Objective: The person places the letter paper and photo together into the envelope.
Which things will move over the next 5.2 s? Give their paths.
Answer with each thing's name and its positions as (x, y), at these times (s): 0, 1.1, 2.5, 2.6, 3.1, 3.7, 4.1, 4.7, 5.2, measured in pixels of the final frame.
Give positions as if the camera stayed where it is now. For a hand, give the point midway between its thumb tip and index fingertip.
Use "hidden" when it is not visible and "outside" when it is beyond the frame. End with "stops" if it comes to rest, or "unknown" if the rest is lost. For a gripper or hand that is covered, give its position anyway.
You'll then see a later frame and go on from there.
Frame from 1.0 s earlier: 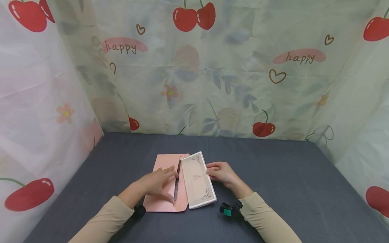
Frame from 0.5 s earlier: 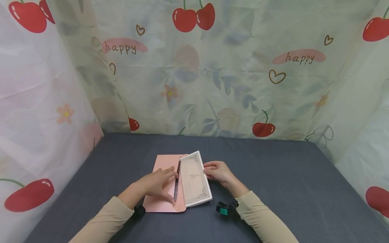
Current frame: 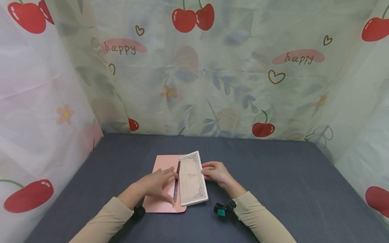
folded letter paper with ornate border and photo: (192, 178) (187, 179) (184, 180) stops
right hand: (201, 167) (196, 169) (191, 171) (191, 171) (190, 170) stops

